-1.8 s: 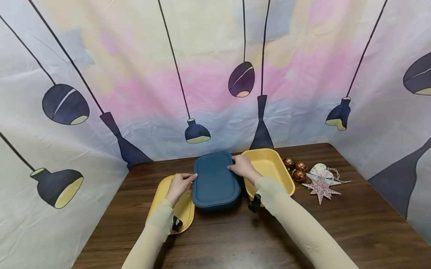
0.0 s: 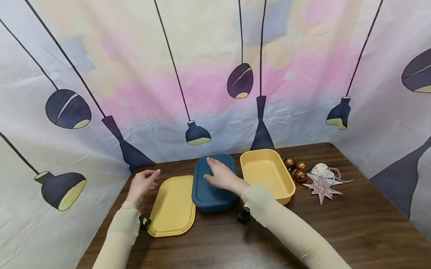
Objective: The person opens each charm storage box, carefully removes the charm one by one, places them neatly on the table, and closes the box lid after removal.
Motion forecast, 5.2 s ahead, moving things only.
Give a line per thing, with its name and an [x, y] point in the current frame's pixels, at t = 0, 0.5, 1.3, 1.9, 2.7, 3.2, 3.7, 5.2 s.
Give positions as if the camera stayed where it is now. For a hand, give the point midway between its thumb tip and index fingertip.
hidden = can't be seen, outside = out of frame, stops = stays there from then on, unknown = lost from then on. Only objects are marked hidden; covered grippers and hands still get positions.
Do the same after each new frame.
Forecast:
yellow box lid: [173, 205] [173, 205] [172, 205] [172, 206] [168, 210] [160, 212] [150, 192] [237, 141]
left hand: [153, 171] [133, 181] [153, 191] [154, 192] [143, 198] [131, 196] [119, 178] [210, 160]
right hand: [200, 166] [175, 200] [179, 241] [183, 238] [183, 237] [177, 241] [169, 211] [257, 115]

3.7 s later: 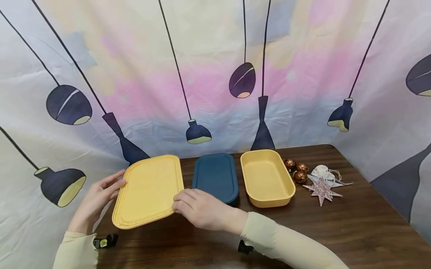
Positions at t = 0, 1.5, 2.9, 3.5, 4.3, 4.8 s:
yellow box lid: [150, 191] [238, 141] [267, 167] [268, 172] [271, 175] [271, 175]
yellow storage box: [267, 178] [267, 178] [267, 178] [267, 178] [267, 178] [274, 203]
left hand: [119, 176] [210, 160] [244, 173] [246, 177] [247, 181] [261, 181]
right hand: [169, 210] [259, 115] [272, 138] [269, 147] [272, 153] [279, 163]

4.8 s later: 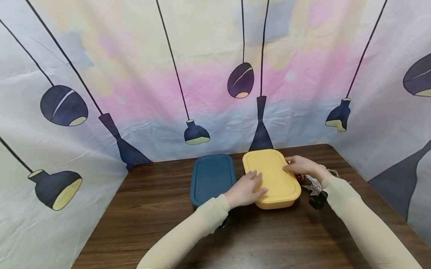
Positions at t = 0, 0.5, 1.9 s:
yellow box lid: [271, 176] [266, 175] [259, 175]
yellow storage box: [274, 203] [270, 203] [264, 203]
left hand: [260, 181] [259, 197] unknown
right hand: [278, 164] [277, 166] [269, 166]

